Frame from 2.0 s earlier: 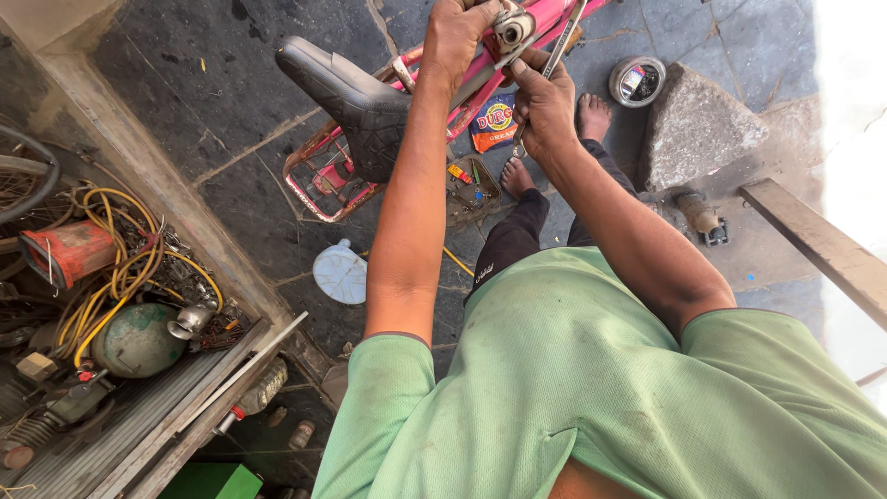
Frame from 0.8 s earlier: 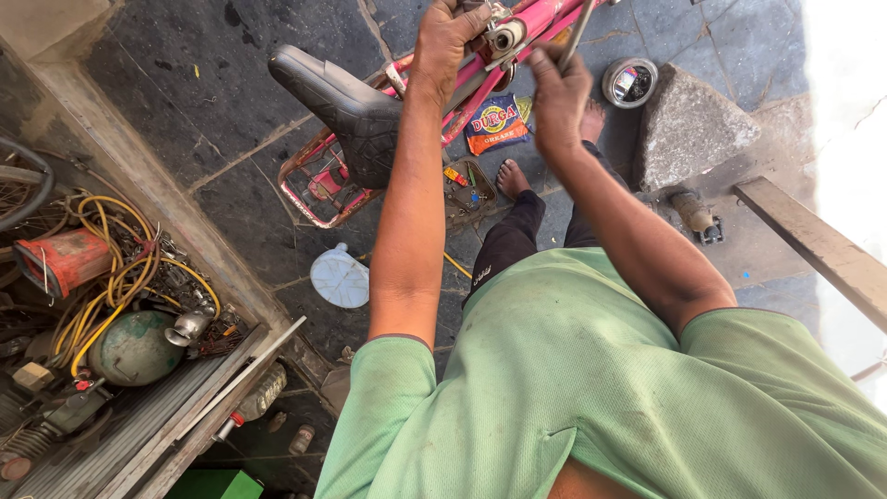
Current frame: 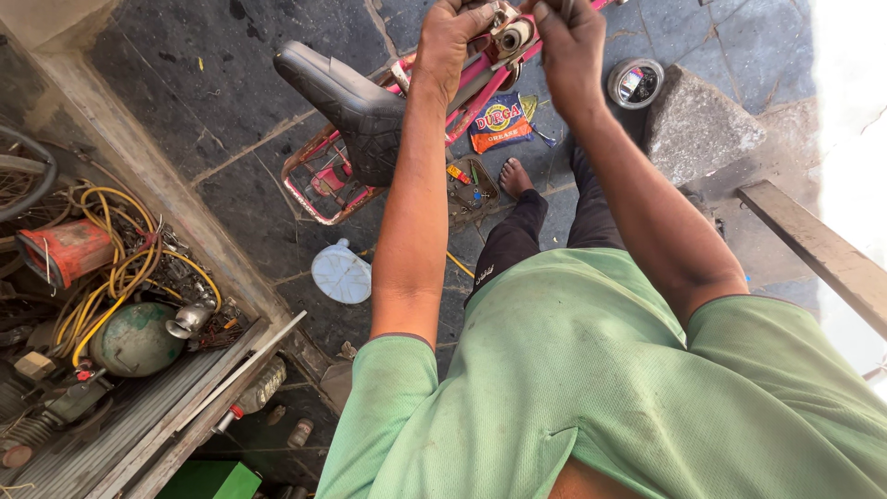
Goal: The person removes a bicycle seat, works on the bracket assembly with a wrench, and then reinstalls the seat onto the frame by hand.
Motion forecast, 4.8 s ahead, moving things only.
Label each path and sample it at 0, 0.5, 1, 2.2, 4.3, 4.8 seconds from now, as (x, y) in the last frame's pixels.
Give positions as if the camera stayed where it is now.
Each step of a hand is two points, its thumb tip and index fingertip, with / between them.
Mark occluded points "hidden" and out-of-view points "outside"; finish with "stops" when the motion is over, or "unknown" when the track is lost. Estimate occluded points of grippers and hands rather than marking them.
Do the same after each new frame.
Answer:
black bicycle seat: (356, 111) (356, 111) (356, 111) (359, 139) outside outside
steel offset ring wrench: (565, 8) (559, 8) (558, 9) (505, 172) outside outside
left hand: (486, 8)/outside (497, 10)/(502, 0) (492, 4)/(497, 2) (318, 81)/(306, 83) (457, 18)/(462, 6) unknown
right hand: (535, 7)/(527, 9) (527, 6)/(520, 6) (532, 17)/(525, 8) (485, 177)/(476, 173) outside outside

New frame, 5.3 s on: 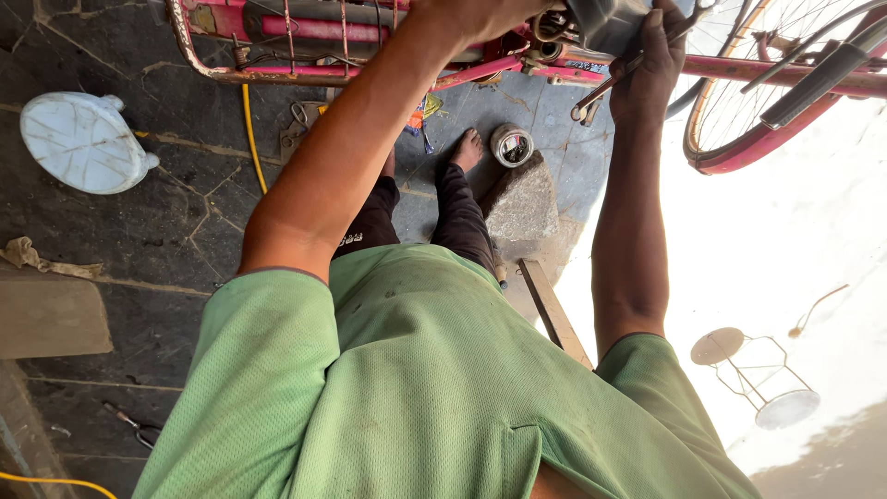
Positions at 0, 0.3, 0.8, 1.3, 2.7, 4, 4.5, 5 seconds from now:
black bicycle seat: (611, 19) (617, 12) (574, 16) (580, 26) (532, 38) outside outside outside
steel offset ring wrench: (638, 60) (636, 55) (635, 57) (621, 66) (592, 93) (497, 56) (539, 76) hidden
right hand: (661, 13)/(656, 0) (658, 8)/outside (639, 19)/(648, 7) (632, 29)/(634, 20) (625, 37)/(643, 22) (502, 13)/(491, 24) (548, 20)/(527, 27) (552, 54)/(539, 43)

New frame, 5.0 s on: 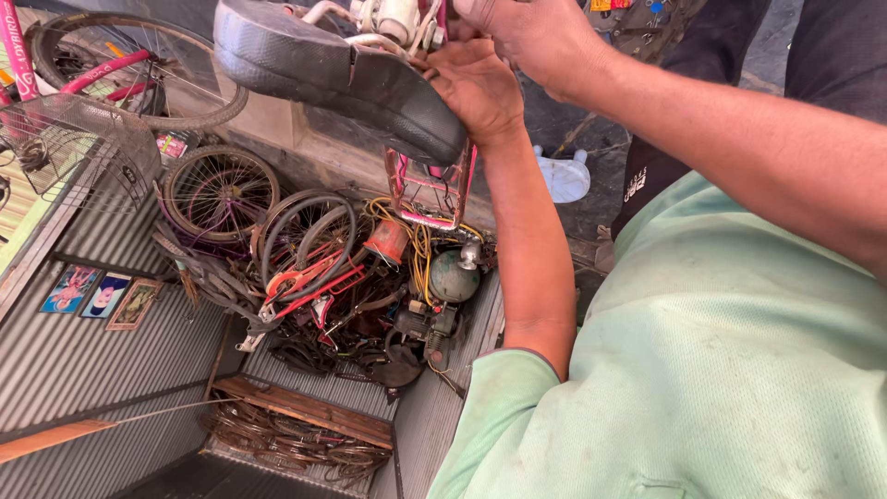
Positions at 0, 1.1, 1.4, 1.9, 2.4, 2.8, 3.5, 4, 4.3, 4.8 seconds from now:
black bicycle seat: (346, 80) (364, 74) (343, 68) (353, 62) (367, 87) (364, 81) (370, 71) (365, 85) (354, 100) (367, 93)
steel offset ring wrench: hidden (492, 44) (484, 58) (466, 21) (478, 55) (487, 21) (503, 57) (487, 66) (548, 47) (613, 18)
left hand: (431, 67)/(460, 33) (382, 112)/(312, 76) (394, 55)/(306, 26) (402, 51)/(299, 18) (420, 81)/(316, 30) (394, 83)/(308, 32) (418, 104)/(345, 5) (393, 114)/(331, 12) (375, 126)/(315, 25) (393, 125)/(334, 8)
right hand: (460, 14)/(453, 18) (439, 60)/(429, 32) (450, 23)/(445, 35) (444, 24)/(443, 27) (447, 65)/(414, 33) (455, 39)/(439, 23) (456, 71)/(446, 43) (431, 75)/(438, 65) (480, 58)/(486, 46) (529, 30)/(549, 26)

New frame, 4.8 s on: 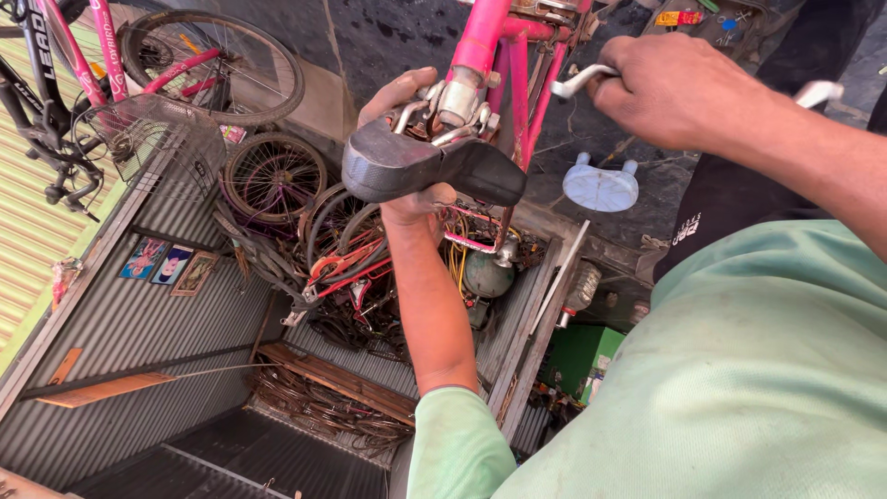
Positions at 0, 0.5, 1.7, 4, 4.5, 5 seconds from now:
black bicycle seat: (430, 166) (434, 161) (428, 166) (439, 182) (439, 180) (433, 176)
steel offset ring wrench: (693, 83) (602, 67) (800, 40) hidden (663, 68) (533, 97)
left hand: (452, 199)/(404, 80) (457, 191)/(415, 84) (452, 201)/(409, 86) (469, 215)/(417, 105) (464, 204)/(420, 107) (451, 194)/(410, 96)
right hand: (599, 90)/(621, 80) (558, 140)/(565, 120) (800, 48)/(777, 65) unknown

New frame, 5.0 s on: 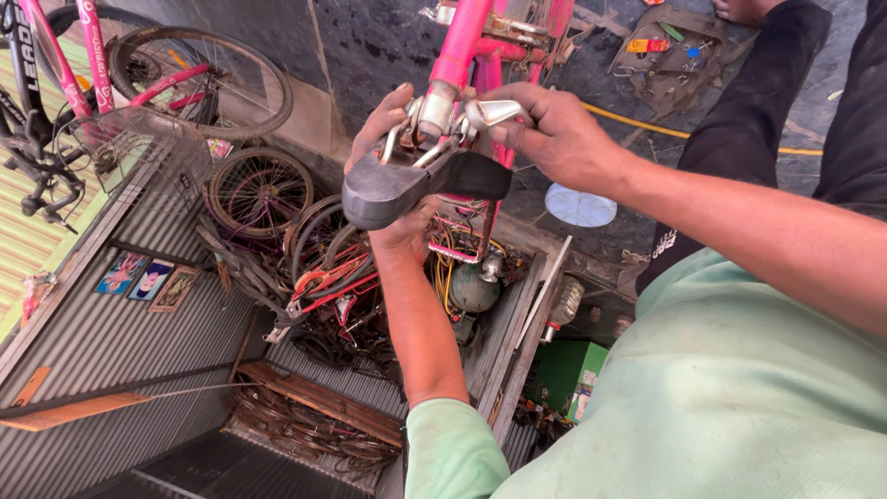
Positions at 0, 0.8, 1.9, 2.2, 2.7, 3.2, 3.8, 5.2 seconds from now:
black bicycle seat: (420, 184) (426, 181) (429, 177) (426, 179) (428, 177) (423, 177) (428, 186) (427, 165)
steel offset ring wrench: (513, 115) (498, 139) (517, 115) (500, 125) (503, 107) (619, 98) (500, 56) (585, 130)
right hand: (495, 131)/(482, 109) (481, 147)/(468, 120) (511, 128)/(498, 125) (492, 135)/(493, 134) (491, 124)/(495, 124) (541, 112)/(557, 96) (494, 78)/(489, 55) (567, 151)/(577, 140)

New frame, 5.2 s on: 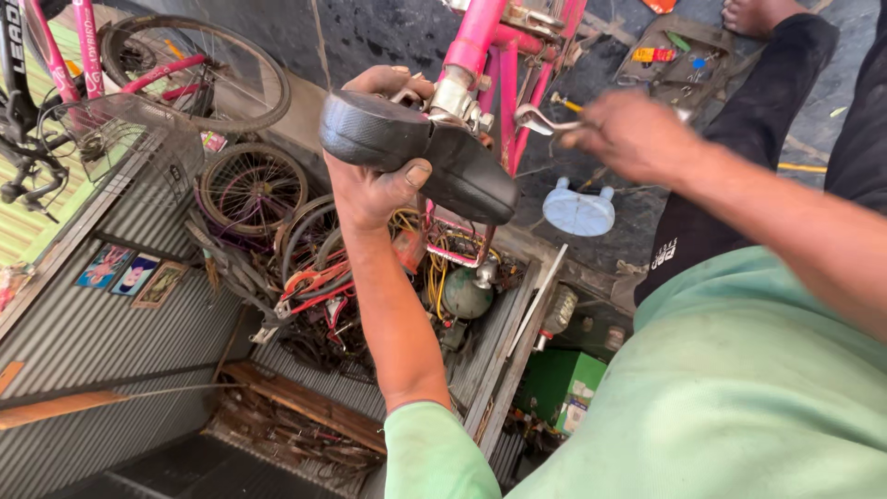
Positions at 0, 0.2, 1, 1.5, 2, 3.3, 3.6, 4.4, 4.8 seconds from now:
black bicycle seat: (419, 148) (426, 152) (423, 167) (435, 169) (437, 148) (442, 157) (439, 172) (442, 170) (436, 162)
steel offset ring wrench: (582, 125) (579, 109) (588, 86) (525, 135) (633, 70) (547, 139) (535, 161) (522, 152) (534, 150)
left hand: (429, 174)/(395, 77) (441, 178)/(405, 80) (436, 190)/(397, 94) (450, 180)/(400, 101) (453, 160)/(404, 82) (444, 174)/(398, 95) (436, 196)/(395, 116) (438, 194)/(390, 102) (438, 172)/(402, 108)
right hand: (563, 146)/(574, 135) (574, 140)/(597, 94) (544, 148)/(548, 137) (490, 147)/(490, 119) (594, 114)/(617, 83) (508, 146)/(488, 131) (505, 156)/(495, 137) (508, 160)/(498, 144) (520, 159)/(508, 139)

